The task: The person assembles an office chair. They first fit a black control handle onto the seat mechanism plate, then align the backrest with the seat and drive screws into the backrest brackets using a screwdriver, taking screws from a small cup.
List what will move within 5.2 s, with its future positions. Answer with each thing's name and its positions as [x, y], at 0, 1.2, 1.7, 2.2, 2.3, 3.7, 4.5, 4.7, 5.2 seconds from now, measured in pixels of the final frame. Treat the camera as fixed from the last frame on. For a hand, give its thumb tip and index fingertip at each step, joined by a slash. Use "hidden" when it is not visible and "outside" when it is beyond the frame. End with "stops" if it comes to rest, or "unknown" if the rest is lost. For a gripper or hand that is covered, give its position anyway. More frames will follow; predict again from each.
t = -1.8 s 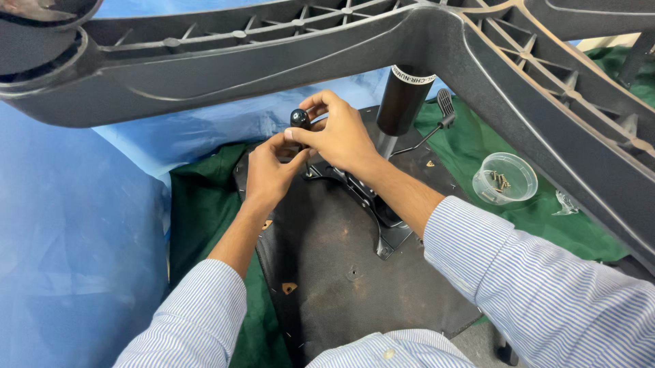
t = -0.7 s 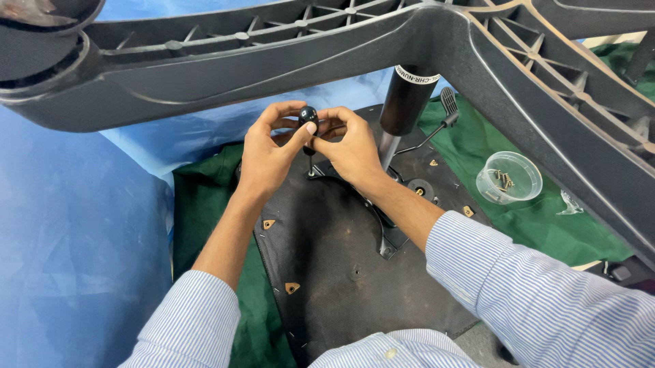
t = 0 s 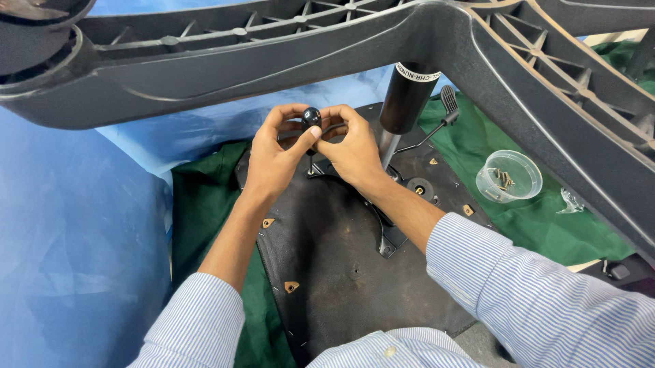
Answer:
left hand: [316, 131]/[308, 113] [310, 141]/[312, 118] [314, 143]/[313, 124] [318, 147]/[313, 126] [319, 146]/[312, 126] [318, 149]/[313, 128] [317, 149]/[312, 127] [317, 150]/[312, 128] [321, 149]/[307, 138]

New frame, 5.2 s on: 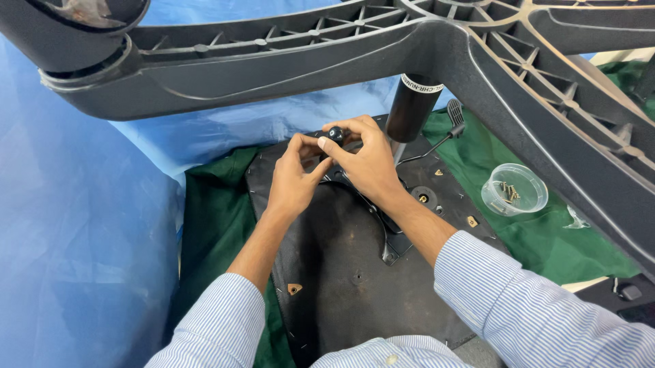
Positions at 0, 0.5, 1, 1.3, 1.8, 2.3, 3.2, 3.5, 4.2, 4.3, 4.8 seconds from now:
black-handled screwdriver: [333, 146] [324, 146] [324, 148] [325, 147] [325, 149] [321, 140] [320, 139] [331, 143] [327, 144] [332, 150] [320, 143]
left hand: [334, 158]/[320, 147] [324, 158]/[324, 141] [326, 163]/[317, 147] [310, 179]/[313, 162] [311, 185]/[312, 174] [312, 185]/[312, 174] [290, 117]/[306, 103] [331, 131]/[342, 123] [344, 127]/[341, 123] [336, 126]/[345, 119] [338, 130]/[322, 130]
right hand: [322, 143]/[324, 130] [320, 138]/[327, 120] [318, 135]/[315, 121] [328, 133]/[316, 118] [317, 127]/[322, 122] [326, 134]/[307, 111] [312, 146]/[318, 130] [329, 172]/[329, 156] [330, 184]/[338, 182] [332, 183]/[334, 177] [327, 185]/[329, 169]

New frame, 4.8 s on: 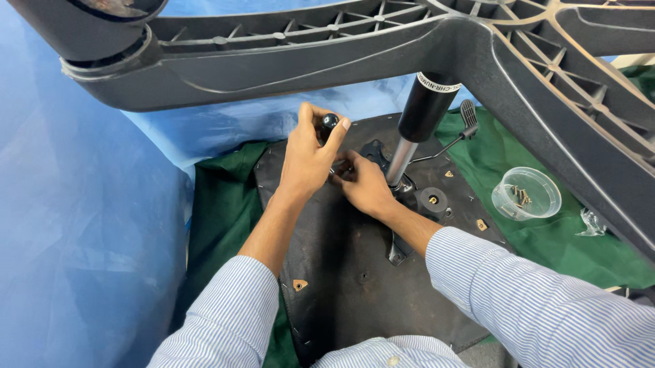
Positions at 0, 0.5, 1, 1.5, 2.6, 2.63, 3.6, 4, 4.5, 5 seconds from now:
left hand: [346, 122]/[330, 122] [328, 122]/[326, 107] [328, 156]/[317, 151] [322, 173]/[319, 168] [326, 171]/[311, 174] [326, 172]/[310, 174] [324, 175]/[326, 171] [324, 175]/[324, 170] [322, 175]/[318, 172] [321, 171]/[317, 171]
right hand: [334, 178]/[336, 162] [354, 141]/[339, 139] [317, 131]/[318, 114] [319, 129]/[327, 117] [323, 133]/[322, 108] [324, 132]/[320, 108] [322, 115]/[318, 94] [324, 119]/[320, 91] [317, 119]/[315, 102] [318, 123]/[318, 109]

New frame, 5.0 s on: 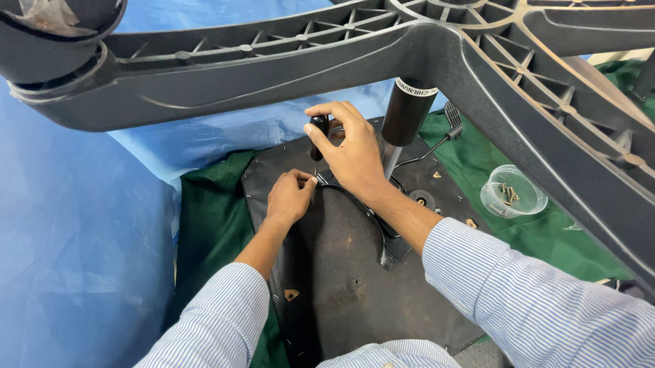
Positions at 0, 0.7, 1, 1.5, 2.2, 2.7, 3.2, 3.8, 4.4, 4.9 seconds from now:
black-handled screwdriver: [317, 144] [314, 132] [310, 133] [315, 137] [319, 145] [320, 141] [319, 141] [325, 136] [309, 149] [320, 154]
left hand: [315, 177]/[310, 177] [308, 119]/[307, 106] [318, 119]/[299, 107] [324, 122]/[324, 121] [333, 130]/[329, 126] [332, 127]/[338, 121] [333, 124]/[337, 126] [334, 129]/[328, 115] [323, 149]/[304, 140] [310, 194]/[305, 181]
right hand: [311, 131]/[310, 117] [317, 134]/[330, 115] [326, 179]/[326, 155] [327, 191]/[328, 176] [320, 200]/[326, 184] [319, 202]/[326, 192] [314, 204]/[324, 194] [337, 159]/[330, 143] [294, 132]/[304, 119] [310, 130]/[312, 127]

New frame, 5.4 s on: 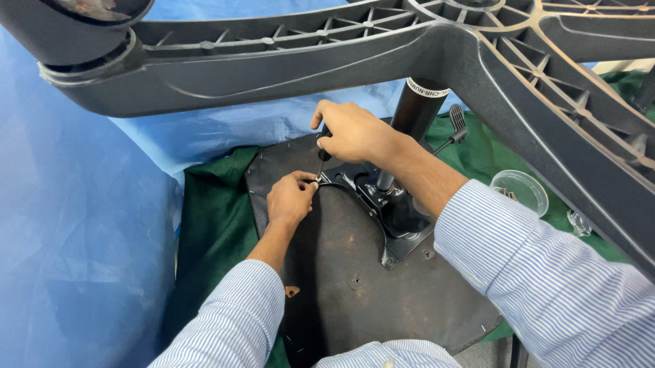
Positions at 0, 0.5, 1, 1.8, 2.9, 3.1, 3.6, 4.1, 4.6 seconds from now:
black-handled screwdriver: [324, 147] [327, 146] [327, 145] [322, 143] [319, 139] [320, 137] [330, 135] [341, 132] [332, 132]
left hand: [314, 185]/[313, 180] [315, 187]/[314, 184] [317, 188]/[314, 181] [316, 182]/[317, 173] [318, 178]/[310, 178] [317, 181]/[312, 179] [321, 110]/[339, 102] [362, 115]/[352, 119] [348, 117]/[341, 118]
right hand: [322, 142]/[318, 122] [316, 149]/[322, 126] [327, 146]/[321, 123] [323, 146]/[314, 122] [326, 141]/[309, 118] [322, 140]/[313, 116] [315, 148]/[322, 134] [326, 201]/[330, 183] [320, 194]/[327, 176]

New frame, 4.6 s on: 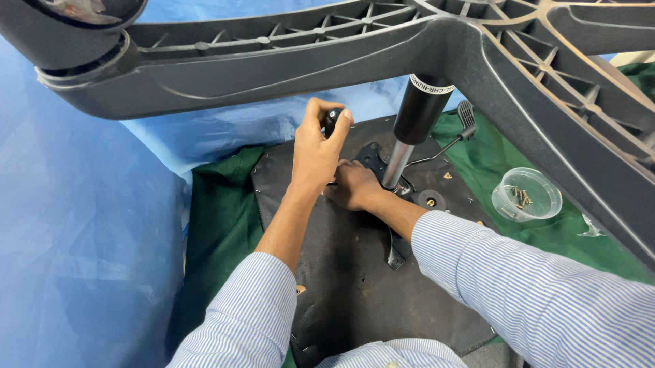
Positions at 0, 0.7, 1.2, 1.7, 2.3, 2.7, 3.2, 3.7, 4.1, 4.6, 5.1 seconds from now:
black-handled screwdriver: [332, 130] [323, 139] [318, 139] [325, 140] [322, 140] [326, 138] [330, 130] [323, 129] [335, 137] [317, 129] [324, 127]
left hand: [346, 115]/[340, 115] [321, 108]/[331, 107] [328, 107]/[322, 106] [331, 107]/[343, 107] [335, 114]/[344, 111] [337, 120]/[333, 106] [346, 123]/[346, 108] [342, 111]/[326, 108] [342, 111]/[348, 112] [331, 111]/[325, 103] [338, 108]/[340, 107]
right hand: [324, 193]/[331, 175] [330, 184]/[333, 176] [329, 184]/[331, 175] [323, 182]/[333, 172] [322, 168]/[329, 165] [325, 166]/[329, 164] [328, 165]/[331, 161] [327, 167]/[329, 164] [325, 166]/[326, 167] [324, 171]/[332, 166] [333, 172]/[330, 155]

